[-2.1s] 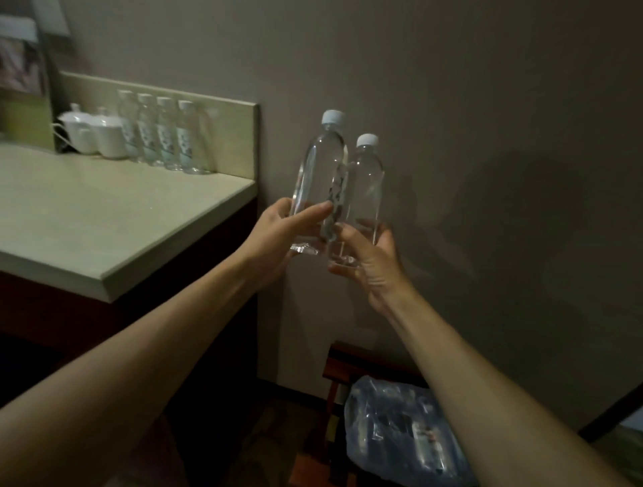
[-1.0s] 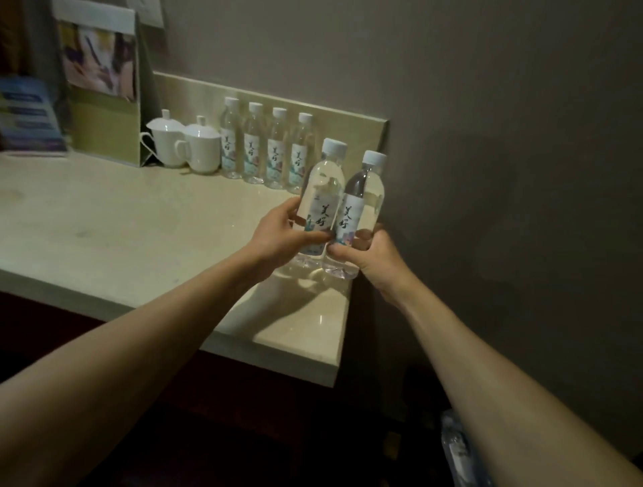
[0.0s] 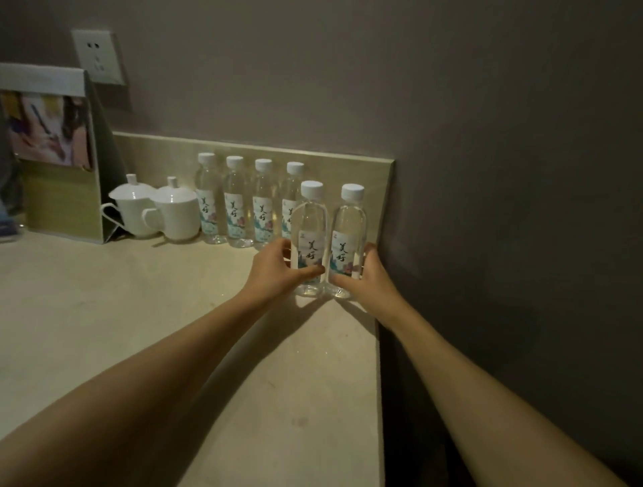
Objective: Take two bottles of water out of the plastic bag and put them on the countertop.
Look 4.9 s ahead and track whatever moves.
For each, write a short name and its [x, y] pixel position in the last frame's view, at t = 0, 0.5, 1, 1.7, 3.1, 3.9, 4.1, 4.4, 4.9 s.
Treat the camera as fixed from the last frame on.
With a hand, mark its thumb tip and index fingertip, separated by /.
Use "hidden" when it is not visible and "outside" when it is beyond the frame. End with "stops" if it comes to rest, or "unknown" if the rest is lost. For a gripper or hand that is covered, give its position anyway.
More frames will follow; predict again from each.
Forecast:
clear water bottle with white cap: [309, 239] [307, 234] [311, 225] [320, 216] [323, 213] [323, 212] [322, 213] stops
clear water bottle with white cap: [347, 241] [344, 238] [343, 229] [347, 218] stops
left hand: [322, 268]/[305, 247] [315, 267]/[293, 254] [312, 255]/[294, 257] [319, 243]/[307, 251] [324, 242]/[313, 249] [324, 242]/[313, 249] [322, 241]/[313, 250] [322, 242]/[310, 247] [318, 257]/[307, 261]
right hand: [326, 275]/[350, 244] [329, 266]/[375, 249] [332, 259]/[350, 257] [338, 247]/[356, 243] [342, 240]/[360, 237] [341, 241]/[360, 237] [341, 241]/[360, 237] [342, 239]/[366, 236] [346, 250]/[368, 248]

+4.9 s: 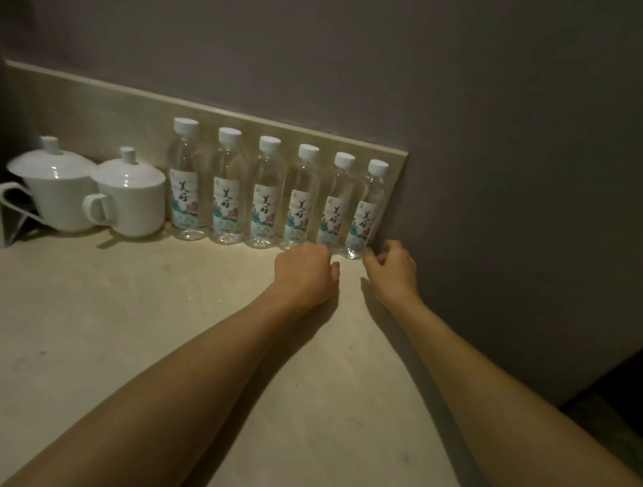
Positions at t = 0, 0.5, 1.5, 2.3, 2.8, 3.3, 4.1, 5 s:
left hand: [335, 257]/[318, 261] [393, 280]/[368, 280] outside/[631, 439] [569, 464]/[557, 465] [532, 479]/[521, 480] outside outside outside
right hand: [367, 249]/[383, 245] [416, 282]/[422, 273] outside [570, 470]/[583, 474] outside/[534, 481] outside outside/[516, 480] [538, 482]/[533, 486]

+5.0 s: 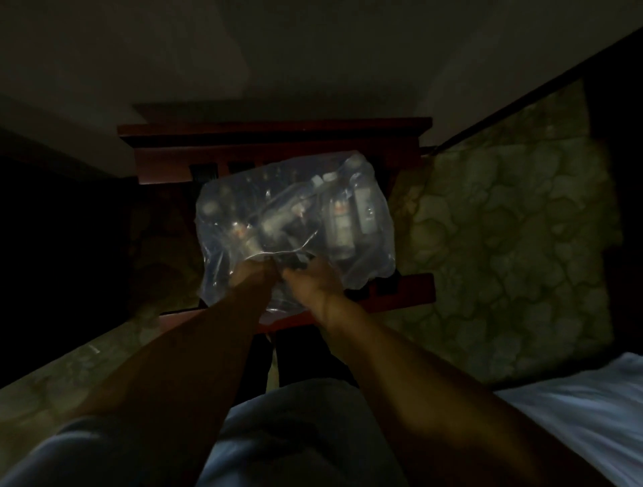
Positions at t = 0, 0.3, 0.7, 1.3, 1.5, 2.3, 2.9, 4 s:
clear water bottle with white cap: [247, 244] [261, 260] [263, 285] [284, 334] [291, 354] hidden hidden hidden
clear water bottle with white cap: hidden [305, 252] [308, 269] [343, 278] [370, 311] hidden hidden hidden
left hand: [274, 260]/[280, 262] [282, 255]/[288, 263] [276, 253]/[287, 283] [301, 310]/[316, 336] [319, 354]/[330, 337] unknown
right hand: [283, 263]/[287, 261] [287, 256]/[310, 259] [284, 268]/[313, 265] [307, 291]/[340, 294] [333, 304]/[356, 291] unknown

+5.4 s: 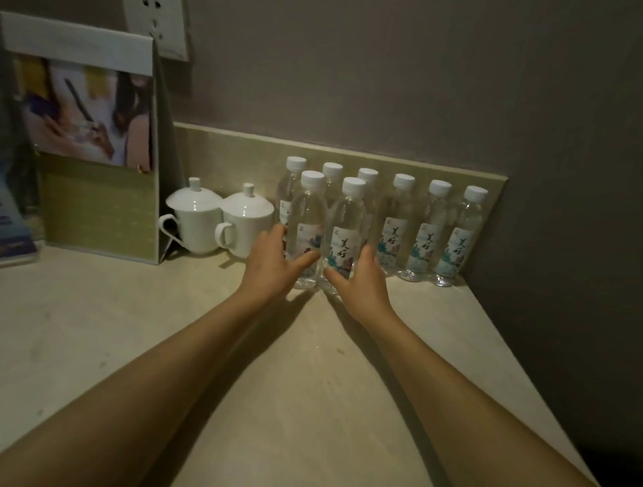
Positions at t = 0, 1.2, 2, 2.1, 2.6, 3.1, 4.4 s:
clear water bottle with white cap: [344, 236] [332, 229] [336, 230] [337, 229] [335, 229] [332, 229] [517, 301]
left hand: [320, 251]/[299, 228] [316, 243]/[297, 224] [312, 258]/[298, 232] [312, 257]/[298, 231] [310, 258]/[297, 234] [310, 257]/[301, 240] outside
right hand: [325, 265]/[355, 243] [323, 258]/[355, 245] [325, 259]/[353, 250] [325, 260]/[354, 248] [323, 259]/[355, 246] [324, 260]/[355, 250] outside

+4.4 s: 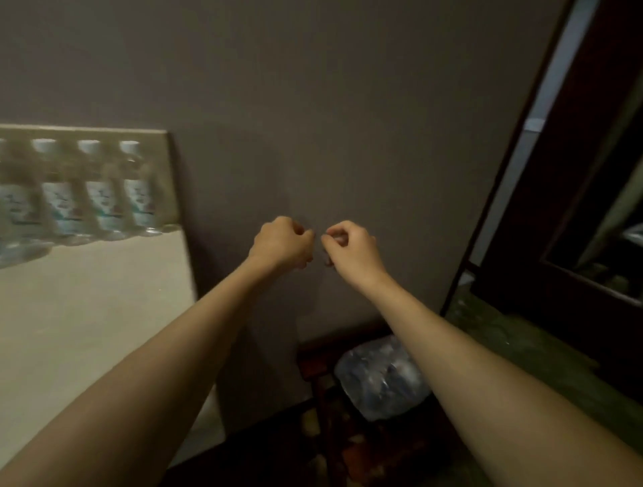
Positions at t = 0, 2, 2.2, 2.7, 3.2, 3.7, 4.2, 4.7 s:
clear water bottle with white cap: hidden [379, 367] [379, 367] [381, 374] [382, 377] [386, 373] [390, 360] [401, 355]
left hand: [312, 229]/[312, 250] [400, 380]/[389, 379] [400, 390]/[375, 372] [388, 381]/[384, 391] [393, 389]/[391, 395] [400, 384]/[397, 390] [391, 353]/[400, 353] [403, 342]/[413, 348]
right hand: [322, 234]/[322, 235] [401, 377]/[406, 377] [399, 375]/[404, 374] [397, 378]/[406, 386] [395, 377]/[413, 384] [399, 378]/[399, 386] [398, 358]/[398, 367] [406, 342]/[410, 354]

